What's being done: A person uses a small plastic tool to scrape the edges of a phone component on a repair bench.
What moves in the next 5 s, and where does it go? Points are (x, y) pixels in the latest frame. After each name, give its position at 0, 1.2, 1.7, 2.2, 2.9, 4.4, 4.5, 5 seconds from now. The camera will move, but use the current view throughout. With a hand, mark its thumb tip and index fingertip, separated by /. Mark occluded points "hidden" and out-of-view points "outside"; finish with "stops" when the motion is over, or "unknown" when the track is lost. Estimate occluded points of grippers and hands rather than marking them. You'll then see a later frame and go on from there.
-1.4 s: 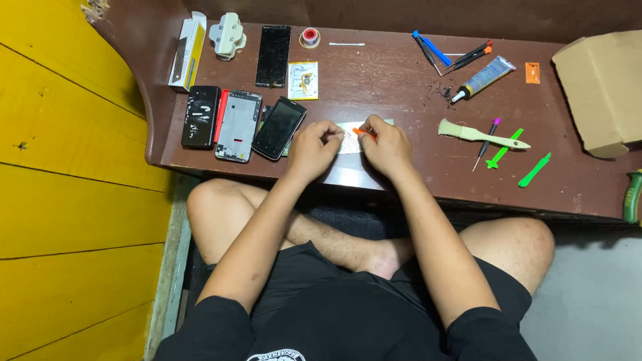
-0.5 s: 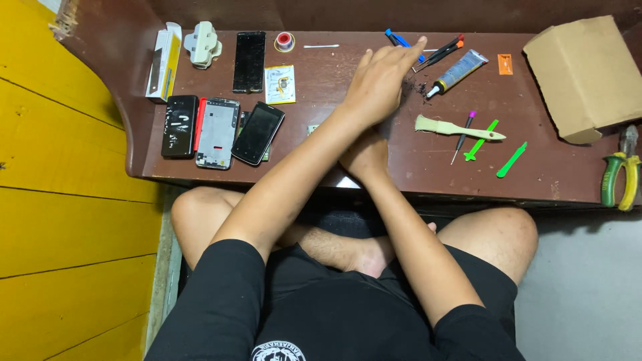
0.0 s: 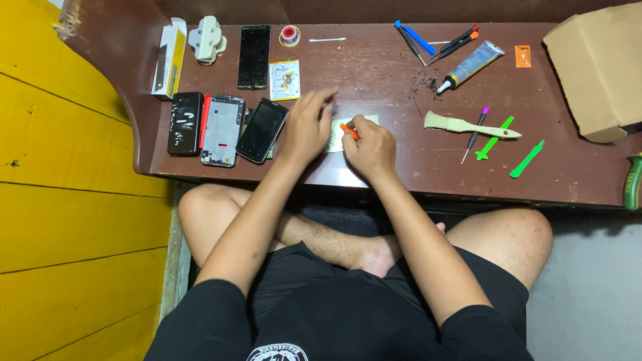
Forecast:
orange plastic pry tool: (353, 134) (362, 133) (358, 136) (358, 142) (354, 148) stops
left hand: (330, 107)/(339, 90) (330, 154)/(329, 148) (332, 155)/(328, 153) (328, 149)/(327, 128) (329, 152)/(328, 129) (330, 154)/(328, 133) stops
right hand: (350, 135)/(350, 131) (355, 130)/(353, 125) (351, 136)/(347, 128) (350, 139)/(349, 138) (346, 145)/(346, 145) stops

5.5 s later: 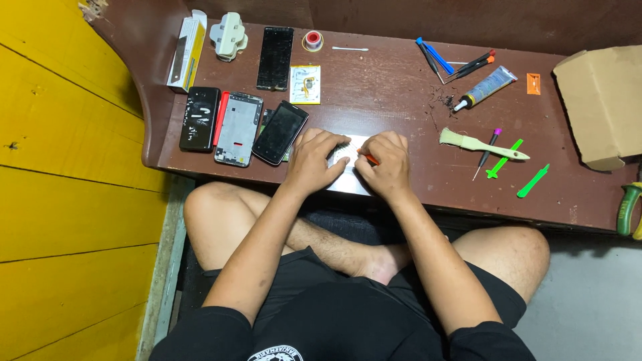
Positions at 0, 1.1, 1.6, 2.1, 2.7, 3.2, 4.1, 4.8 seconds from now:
left hand: (345, 162)/(347, 143) (345, 161)/(347, 142) (344, 162)/(347, 143) (344, 161)/(347, 142) (346, 159)/(348, 149) (349, 149)/(347, 147) (344, 145)/(348, 132) (338, 145)/(348, 136)

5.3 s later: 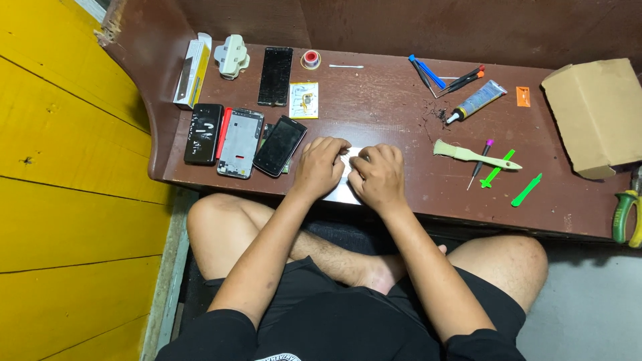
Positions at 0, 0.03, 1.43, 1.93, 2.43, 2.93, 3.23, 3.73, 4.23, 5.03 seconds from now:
orange plastic pry tool: hidden hidden (377, 180) hidden hidden hidden (395, 157) (392, 161) (351, 161) (369, 151)
right hand: (355, 166)/(352, 162) (355, 166)/(352, 162) (372, 175)/(368, 173) (356, 167)/(356, 169) (355, 166)/(356, 170) (369, 153)/(369, 153) (386, 145)/(387, 146) (381, 148)/(383, 147) (354, 166)/(352, 166) (365, 161)/(357, 155)

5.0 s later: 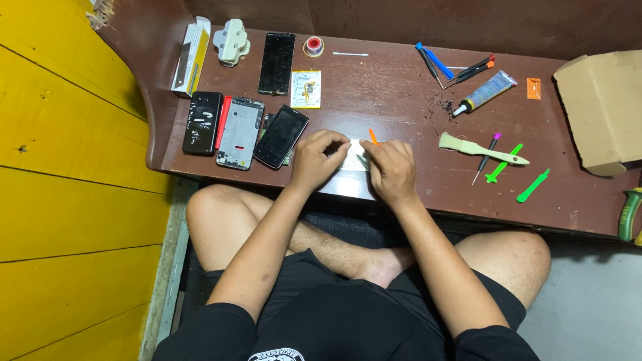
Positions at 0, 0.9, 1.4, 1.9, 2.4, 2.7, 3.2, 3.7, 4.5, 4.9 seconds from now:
orange plastic pry tool: (374, 140) (379, 139) (377, 140) (380, 139) (376, 140) (375, 140) (437, 105) (434, 123) (412, 160) (412, 160)
cream-colored brush: (481, 150) (481, 150) (481, 150) (481, 150) (481, 150) (481, 150) (481, 150) (481, 150) (461, 158) (398, 167)
left hand: (347, 145)/(347, 143) (353, 152)/(355, 149) (356, 155)/(356, 152) (356, 153)/(356, 151) (358, 155)/(358, 153) (358, 156)/(357, 153) (352, 147)/(353, 133) (352, 151)/(353, 132) (361, 167)/(349, 139) (362, 168)/(348, 140)
right hand: (370, 151)/(362, 145) (365, 154)/(367, 146) (365, 155)/(367, 149) (371, 153)/(371, 150) (369, 154)/(368, 152) (360, 157)/(366, 151) (423, 119)/(418, 118) (414, 141)/(421, 133) (447, 157)/(460, 146) (392, 163)/(393, 158)

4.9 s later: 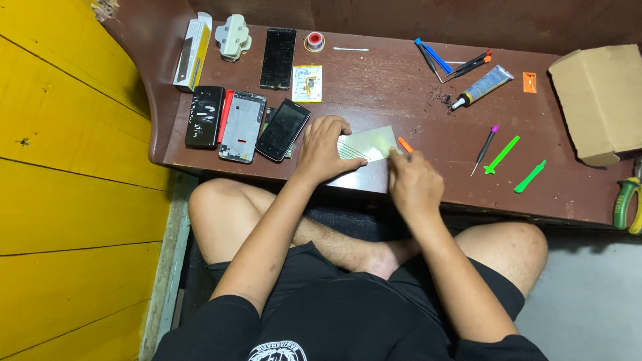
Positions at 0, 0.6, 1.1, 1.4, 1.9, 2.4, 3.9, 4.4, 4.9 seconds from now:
orange plastic pry tool: (409, 149) (409, 149) (409, 149) (409, 149) (409, 149) (409, 149) (409, 149) (412, 147) (399, 165)
cream-colored brush: (398, 160) (412, 145) (442, 139) (462, 129) (474, 121) (479, 115) (476, 134) stops
right hand: (392, 159)/(392, 154) (409, 150)/(409, 140) (440, 138)/(441, 133) (467, 127)/(462, 122) (482, 120)/(478, 118) (444, 117)/(471, 113) (473, 137)/(483, 128) (413, 153)/(419, 152) (395, 169)/(397, 169)

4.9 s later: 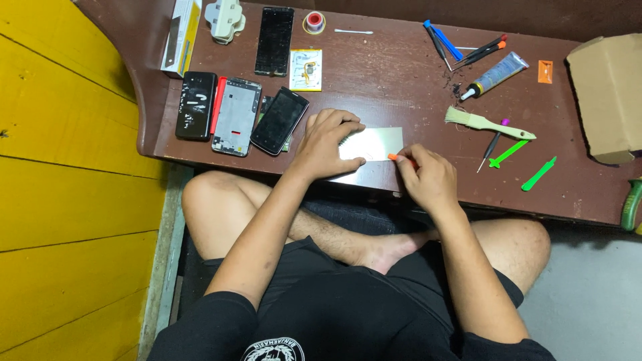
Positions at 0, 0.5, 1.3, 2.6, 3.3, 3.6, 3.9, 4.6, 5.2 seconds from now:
orange plastic pry tool: (404, 159) (397, 153) (388, 156) (395, 157) (430, 142) (406, 149) (401, 147) (394, 141) (393, 141)
right hand: (400, 160)/(401, 159) (395, 153)/(399, 154) (393, 154)/(397, 154) (399, 159)/(395, 156) (432, 142)/(443, 136) (404, 148)/(411, 142) (404, 145)/(411, 140) (396, 140)/(399, 131) (394, 141)/(397, 134)

